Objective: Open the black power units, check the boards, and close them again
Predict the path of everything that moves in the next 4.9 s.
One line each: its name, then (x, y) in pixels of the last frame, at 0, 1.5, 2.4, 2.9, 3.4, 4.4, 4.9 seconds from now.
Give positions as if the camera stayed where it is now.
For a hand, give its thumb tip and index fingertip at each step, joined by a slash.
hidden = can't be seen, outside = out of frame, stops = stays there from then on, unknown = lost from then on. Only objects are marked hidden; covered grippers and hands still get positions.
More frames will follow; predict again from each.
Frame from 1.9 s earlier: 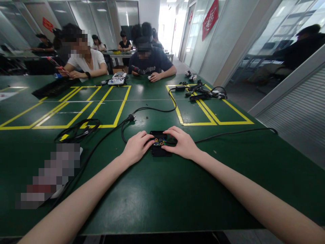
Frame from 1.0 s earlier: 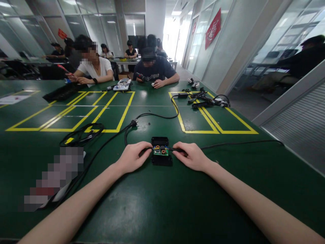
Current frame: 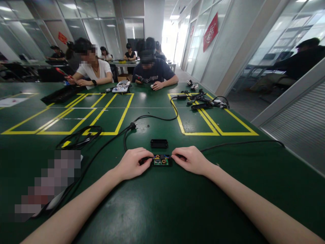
black plastic top cover: (159, 144) (159, 144) (161, 148) (161, 147) (161, 148) (161, 149) (161, 152)
left hand: (150, 159)/(154, 160) (149, 155)/(151, 159) (155, 164)/(156, 151) (154, 164)/(156, 149) (153, 163)/(157, 146) (153, 163)/(159, 144) (153, 164)/(157, 147)
right hand: (172, 156)/(173, 160) (170, 161)/(170, 158) (171, 151)/(165, 152) (170, 151)/(166, 152) (169, 153)/(171, 146) (170, 153)/(165, 144) (171, 148)/(166, 143)

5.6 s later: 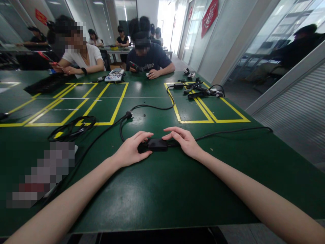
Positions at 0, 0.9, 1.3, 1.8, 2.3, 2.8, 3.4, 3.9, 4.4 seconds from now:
left hand: (150, 151)/(154, 136) (151, 150)/(154, 144) (151, 150)/(154, 143) (155, 151)/(156, 145) (156, 153)/(155, 147) (159, 154)/(157, 145) (158, 153)/(155, 145) (158, 153)/(152, 148) (158, 151)/(152, 149)
right hand: (169, 131)/(163, 132) (167, 141)/(162, 139) (162, 152)/(156, 141) (161, 151)/(156, 144) (159, 154)/(156, 144) (159, 154)/(157, 146) (161, 155)/(155, 145) (159, 156)/(155, 144) (159, 153)/(151, 143)

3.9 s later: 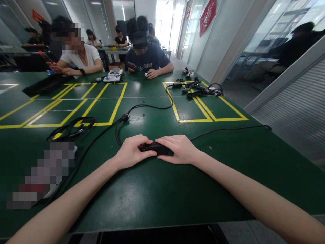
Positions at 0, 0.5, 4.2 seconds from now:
right hand: (158, 155)/(154, 144) (159, 153)/(150, 142) (216, 119)/(220, 120)

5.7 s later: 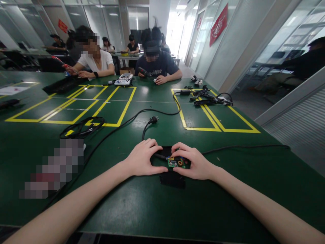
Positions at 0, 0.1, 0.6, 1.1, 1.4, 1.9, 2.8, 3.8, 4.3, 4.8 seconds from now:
black power unit with circuit board and cord: (176, 163) (175, 163) (170, 157) (169, 156) (169, 156) (167, 153) (165, 151) (165, 158) (165, 152) (165, 152)
black plastic top cover: (167, 150) (167, 149) (168, 146) (168, 143) stops
left hand: (167, 172)/(163, 151) (167, 172)/(163, 149) (162, 156)/(162, 152) (160, 155)/(162, 151) (161, 155)/(163, 152) (160, 152)/(161, 149) (157, 149)/(156, 150) (160, 165)/(159, 153) (154, 153)/(156, 150) (153, 151)/(153, 155)
right hand: (173, 169)/(171, 161) (172, 169)/(170, 161) (172, 167)/(168, 150) (171, 174)/(166, 149) (171, 163)/(169, 149) (169, 158)/(168, 148) (172, 160)/(173, 153) (180, 157)/(177, 157) (178, 152)/(174, 150) (177, 153)/(172, 152)

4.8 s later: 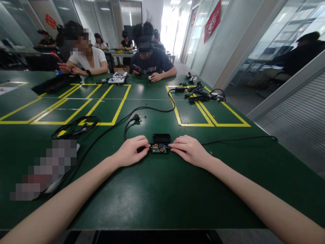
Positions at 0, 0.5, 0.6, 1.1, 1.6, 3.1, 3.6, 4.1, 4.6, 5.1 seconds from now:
left hand: (148, 148)/(148, 152) (147, 144)/(150, 144) (145, 138)/(149, 133) (158, 159)/(159, 137) (157, 156)/(155, 140) (154, 159)/(154, 144) (154, 158)/(153, 145) (154, 158)/(153, 146) (154, 157)/(152, 146) (154, 158)/(155, 144)
right hand: (171, 149)/(167, 148) (170, 145)/(169, 146) (171, 141)/(168, 137) (168, 145)/(162, 140) (169, 142)/(163, 136) (171, 143)/(168, 147) (170, 145)/(171, 142) (170, 146)/(166, 142) stops

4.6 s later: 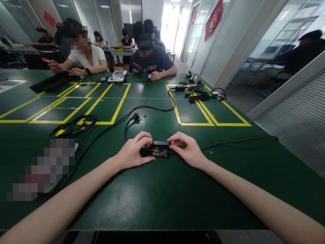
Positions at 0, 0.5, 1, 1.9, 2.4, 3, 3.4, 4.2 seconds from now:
black plastic top cover: (161, 144) (161, 143) (160, 143) (160, 150) (161, 150) (162, 152) stops
left hand: (153, 157)/(152, 146) (153, 157)/(155, 143) (153, 158)/(158, 138) (154, 157)/(157, 149) (155, 157)/(161, 148) (155, 155)/(160, 148) (161, 157)/(160, 150) (163, 160)/(161, 149)
right hand: (170, 146)/(167, 143) (169, 146)/(168, 142) (169, 147)/(168, 142) (170, 158)/(169, 150) (168, 157)/(164, 149) (165, 157)/(162, 149) stops

